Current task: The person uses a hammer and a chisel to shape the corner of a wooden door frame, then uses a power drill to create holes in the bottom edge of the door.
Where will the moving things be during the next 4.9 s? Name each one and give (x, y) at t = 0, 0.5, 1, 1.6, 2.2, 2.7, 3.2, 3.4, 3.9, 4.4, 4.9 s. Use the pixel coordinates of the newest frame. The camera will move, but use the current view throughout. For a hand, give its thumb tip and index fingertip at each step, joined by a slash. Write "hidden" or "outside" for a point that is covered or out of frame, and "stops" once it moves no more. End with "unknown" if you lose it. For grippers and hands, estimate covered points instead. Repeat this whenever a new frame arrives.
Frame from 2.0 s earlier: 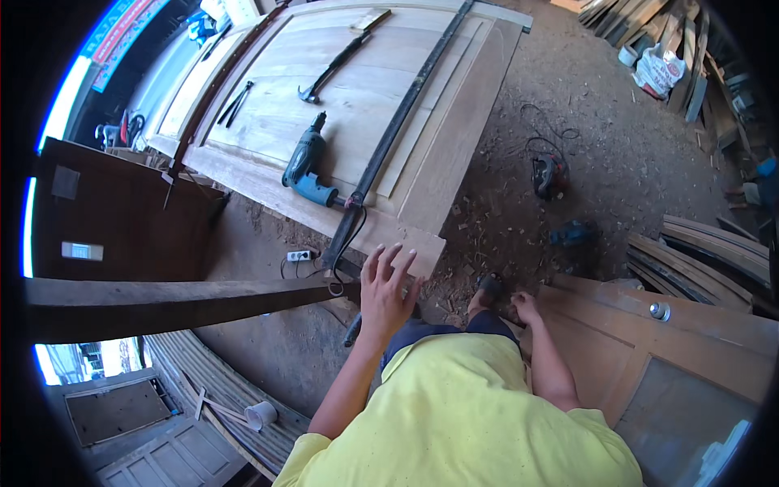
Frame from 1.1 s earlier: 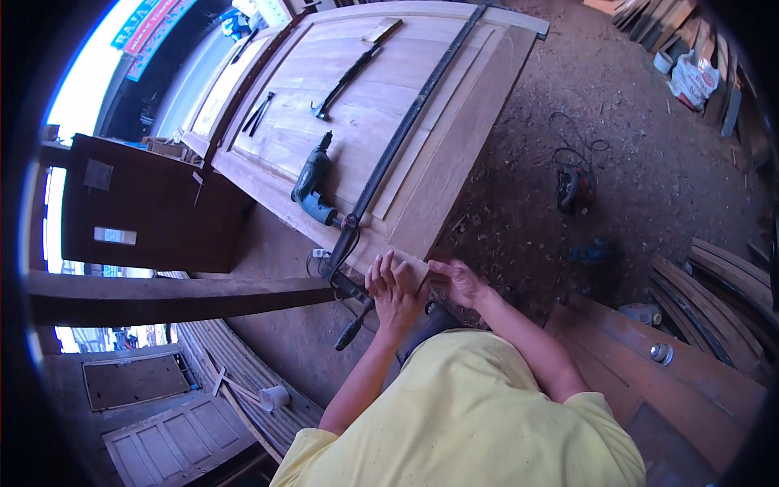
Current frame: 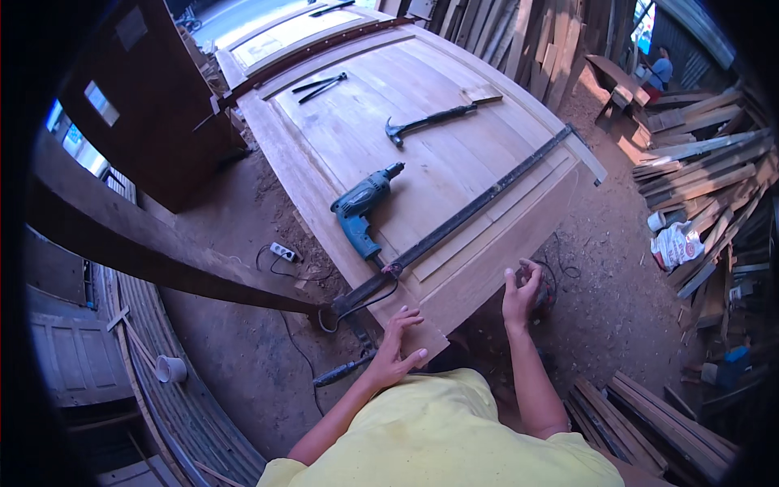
claw hammer: (431, 121) (429, 123) (473, 156) (505, 308) (494, 314) (482, 316) (468, 341) (471, 337) (521, 339) (467, 365) (467, 370)
left hand: (426, 353)/(420, 321) (418, 380)/(412, 376) (426, 346)/(428, 333) (423, 345)/(426, 325) (427, 345)/(427, 324) (423, 339)/(426, 325) (415, 343)/(419, 326) (417, 346)/(418, 328) (417, 349)/(422, 331) (408, 359)/(399, 345) (408, 359)/(403, 347)
right hand: (507, 271)/(520, 261) (440, 125)/(427, 112) (475, 168)/(468, 152) (515, 329)/(515, 305) (504, 335)/(492, 314) (513, 331)/(488, 311) (489, 349)/(468, 335) (496, 344)/(475, 329) (525, 344)/(513, 330) (455, 368)/(452, 361) (457, 373)/(458, 372)

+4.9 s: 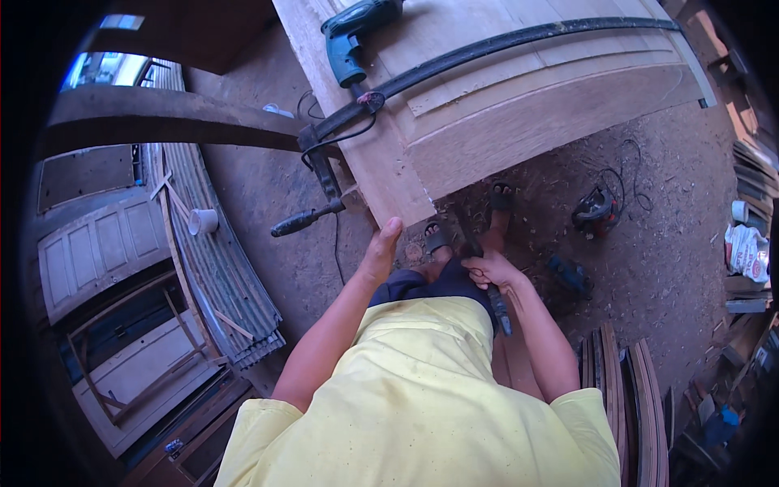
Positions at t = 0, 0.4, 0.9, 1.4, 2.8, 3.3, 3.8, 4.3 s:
claw hammer: (477, 258) (488, 255) (607, 144) (562, 25) (578, 40) stops
left hand: (395, 220)/(404, 205) (398, 217)/(410, 218) (438, 220)/(443, 191) (432, 221)/(444, 193) (428, 227)/(417, 196) (406, 240)/(379, 217) (469, 252)/(436, 256) (474, 232)/(444, 226)
right hand: (464, 257)/(467, 256) (475, 266)/(479, 260) (602, 164)/(614, 145) (562, 36)/(565, 20) (680, 121)/(693, 110) (693, 114)/(695, 96) (698, 104)/(675, 100) (699, 104)/(676, 94)

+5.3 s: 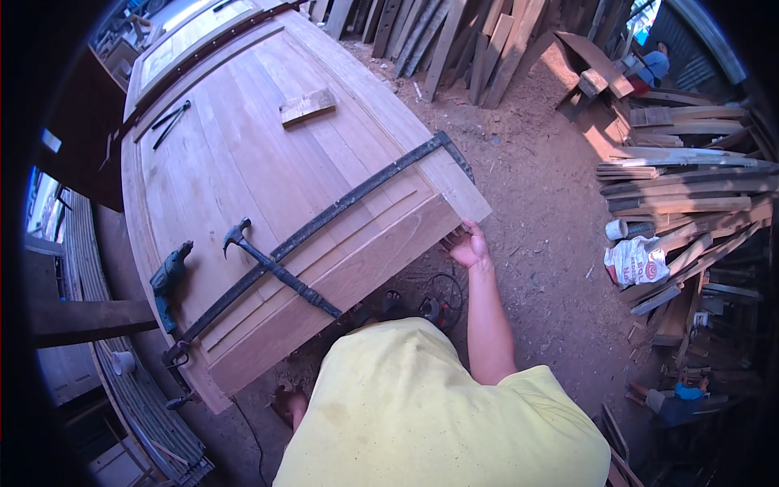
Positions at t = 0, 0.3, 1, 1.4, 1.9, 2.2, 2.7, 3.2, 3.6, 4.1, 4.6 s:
left hand: (299, 383)/(284, 387) (303, 380)/(289, 385) (339, 347)/(335, 349) (407, 299)/(401, 301) (476, 271)/(474, 278) (460, 212)/(457, 221) (413, 146)/(412, 154) (399, 111)/(400, 119) (346, 84)/(345, 92) (406, 47)/(411, 51) (438, 68)/(440, 72)
right hand: (466, 218)/(449, 216) (459, 214)/(452, 212) (510, 194)/(503, 200) (507, 163)/(502, 164) (468, 117)/(460, 115) (528, 130)/(527, 135) (455, 82)/(455, 85) (300, 2)/outside (288, 3)/(275, 6) (238, 7)/(231, 5) outside/(246, 4)

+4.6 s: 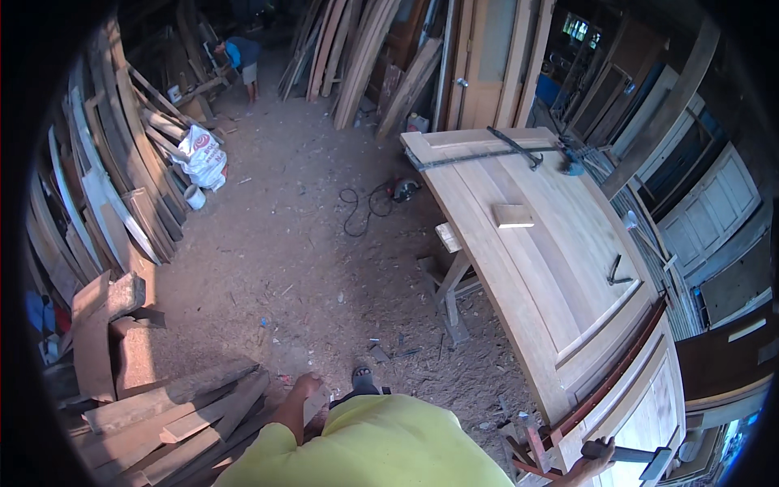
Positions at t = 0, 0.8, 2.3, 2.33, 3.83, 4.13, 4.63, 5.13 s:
black hatchet with wedge-shaped head: (631, 455) (479, 183) (432, 169) (432, 167) (437, 153) (433, 151) (443, 176) (453, 196)
left hand: (324, 381)/(321, 381) (360, 206)/(362, 211) (433, 148)/(422, 161) (432, 148)/(422, 161) (428, 150)/(419, 160) (428, 150)/(419, 159) (427, 154)/(420, 160) (425, 158)/(421, 160)
right hand: (614, 442)/(616, 442) (468, 185)/(480, 186) (415, 167)/(432, 159) (416, 167)/(433, 158) (420, 148)/(438, 138) (419, 146)/(436, 132) (423, 169)/(443, 161) (444, 183)/(466, 187)

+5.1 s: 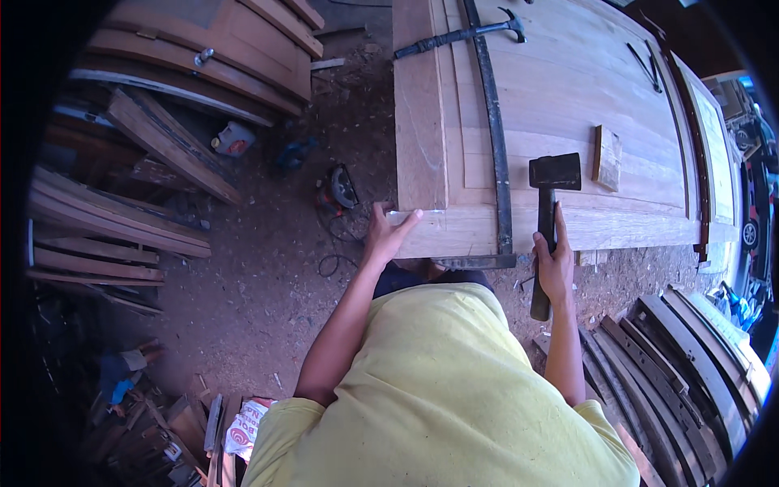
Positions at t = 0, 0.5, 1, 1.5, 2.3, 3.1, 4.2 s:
black hatchet with wedge-shaped head: (547, 224) (548, 230) (541, 225) (526, 235) (505, 225) (379, 208) (405, 234)
left hand: (414, 213)/(390, 207) (427, 216)/(424, 200) (427, 218)/(424, 202) (376, 54)/(370, 45) outside (395, 7)/(399, 22) (400, 196)/(405, 219)
right hand: (539, 236)/(559, 207) (533, 231)/(561, 209) (523, 218)/(555, 204) (508, 227)/(544, 217) (491, 212)/(532, 215) (368, 182)/(382, 212) (370, 245)/(410, 238)

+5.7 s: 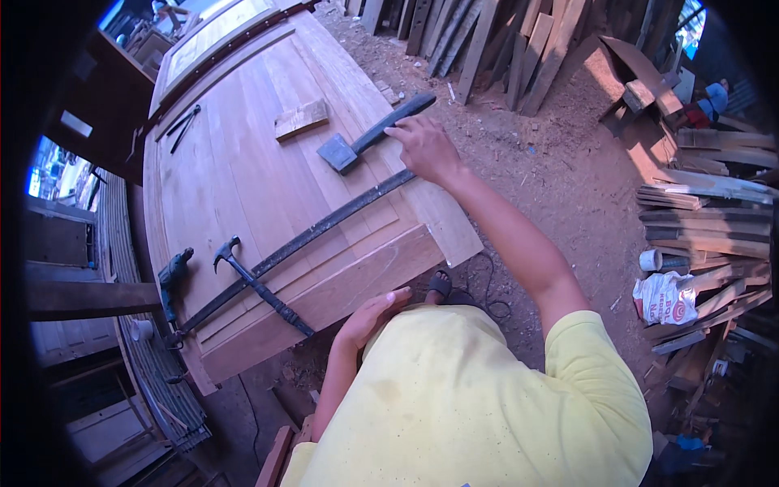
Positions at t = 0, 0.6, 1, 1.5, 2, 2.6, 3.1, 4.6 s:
left hand: (395, 293)/(409, 295) (411, 225)/(416, 219) (476, 202)/(473, 193) (485, 224)/(475, 225) (560, 146)/(553, 144) (599, 131)/(597, 132) (602, 118)/(598, 120) (641, 245)/(636, 249)
right hand: (405, 150)/(394, 135) (434, 276)/(440, 244) (519, 228)/(522, 211) (625, 220)/(620, 215) (600, 269)/(594, 272) (663, 197)/(659, 199) (703, 119)/(698, 117) (632, 157)/(628, 158)

